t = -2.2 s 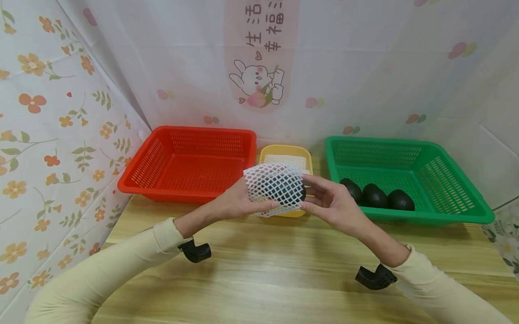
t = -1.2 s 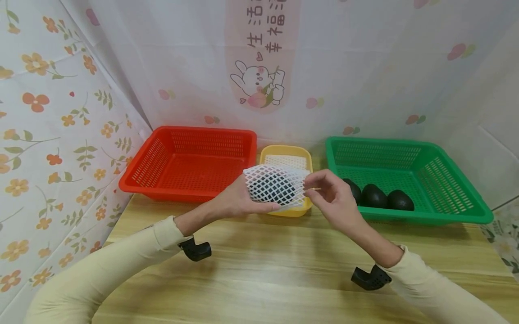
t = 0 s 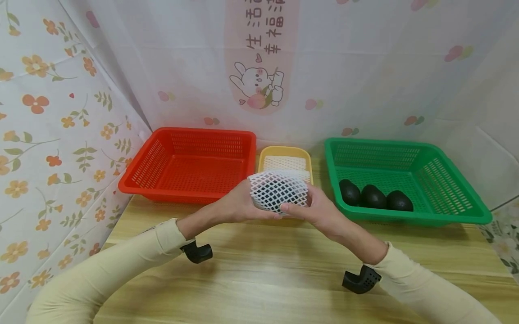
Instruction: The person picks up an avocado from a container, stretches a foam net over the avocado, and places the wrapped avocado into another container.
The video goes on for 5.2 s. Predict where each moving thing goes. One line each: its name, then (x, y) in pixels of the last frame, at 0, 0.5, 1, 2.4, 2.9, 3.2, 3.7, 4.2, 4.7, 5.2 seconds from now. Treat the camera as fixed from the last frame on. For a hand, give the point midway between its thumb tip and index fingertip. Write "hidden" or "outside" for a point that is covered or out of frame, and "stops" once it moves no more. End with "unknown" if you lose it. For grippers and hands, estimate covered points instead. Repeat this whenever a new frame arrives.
dark avocado: (281, 193) (283, 192) (290, 187) (275, 192) (267, 192) (261, 191) (251, 189) (241, 187) (230, 183) (219, 179)
white foam net: (278, 192) (280, 191) (288, 186) (279, 192) (272, 192) (266, 191) (256, 189) (246, 187) (236, 183) (225, 179)
left hand: (283, 200) (283, 200) (269, 188) (282, 199) (276, 197) (271, 195) (262, 194) (251, 191) unknown
right hand: (285, 195) (287, 194) (298, 188) (294, 193) (306, 192) (316, 190) (332, 189) (349, 185) (364, 181) (375, 179)

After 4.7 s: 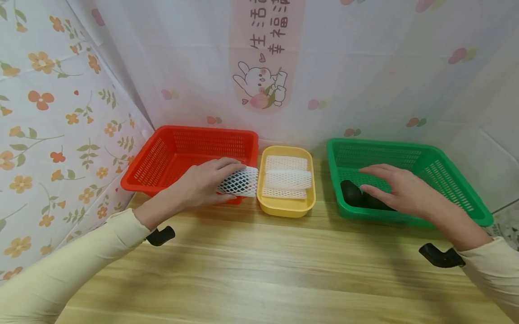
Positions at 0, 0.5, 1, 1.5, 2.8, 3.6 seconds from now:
dark avocado: (232, 182) (221, 178) (215, 174) (210, 170) (217, 176) (220, 183)
white foam net: (238, 182) (228, 178) (222, 174) (216, 170) (219, 177) (217, 183)
right hand: (366, 182) (377, 180) (388, 179) (401, 183) (399, 190) (401, 192)

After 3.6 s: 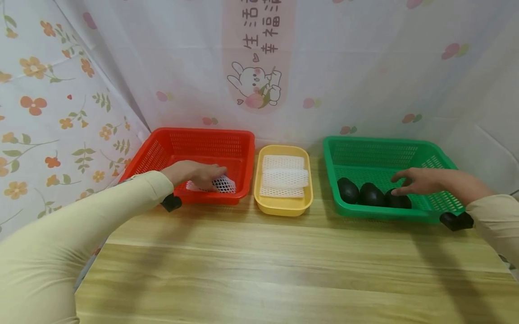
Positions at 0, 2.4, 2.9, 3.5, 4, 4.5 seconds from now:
dark avocado: (397, 200) (397, 198) (398, 198) (398, 198) (398, 192) (400, 185)
left hand: (223, 187) (280, 209) stops

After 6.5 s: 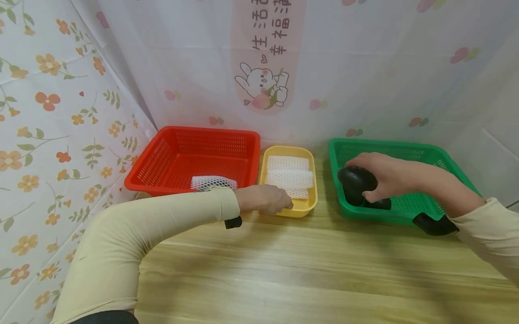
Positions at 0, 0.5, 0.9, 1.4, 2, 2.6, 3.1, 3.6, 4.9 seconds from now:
dark avocado: (358, 181) (332, 207) (319, 224) (311, 240) stops
white foam net: (289, 179) (289, 179) (289, 179) (289, 179) (289, 179) (289, 179) (289, 179) (289, 179) (307, 182)
left hand: (288, 211) (288, 211) (288, 211) (286, 212) (286, 212) (289, 211) (302, 187) (305, 181) (298, 181)
right hand: (358, 182) (334, 208) (322, 226) (313, 242) (310, 247) stops

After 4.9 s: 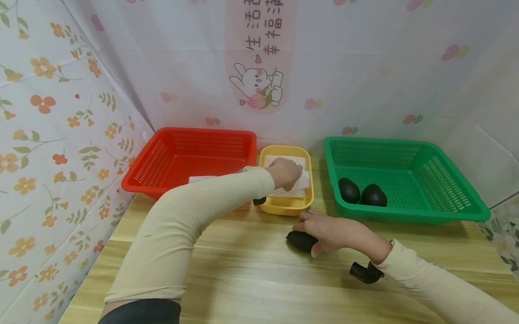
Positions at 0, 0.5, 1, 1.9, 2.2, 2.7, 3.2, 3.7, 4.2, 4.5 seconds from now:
white foam net: (298, 179) (301, 178) (300, 177) (255, 168) (248, 172) (242, 176) (242, 174) (248, 172) hidden hidden
left hand: (294, 180) (294, 177) (301, 171) (256, 172) (247, 177) (241, 179) (244, 178) (254, 177) (273, 179) (276, 175)
right hand: (306, 245) (307, 245) (306, 245) (306, 245) (306, 245) (306, 245) (293, 225) (285, 191) (281, 194) (284, 195)

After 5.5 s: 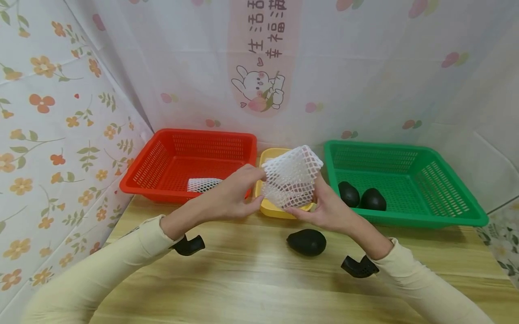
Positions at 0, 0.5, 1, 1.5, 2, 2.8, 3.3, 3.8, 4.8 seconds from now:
dark avocado: (307, 242) (307, 242) (307, 242) (307, 242) (307, 242) (307, 242) (310, 238) (310, 238) (314, 210)
white foam net: (290, 177) (289, 187) (281, 179) (279, 190) (280, 177) (270, 173) (271, 176) (272, 179) (266, 176)
left hand: (269, 195) (288, 206) (285, 186) (287, 185) (280, 177) (269, 173) (270, 176) (269, 180) (265, 177)
right hand: (293, 190) (288, 199) (287, 203) (282, 231) (293, 211) (310, 232) (312, 239) (312, 241) (316, 213)

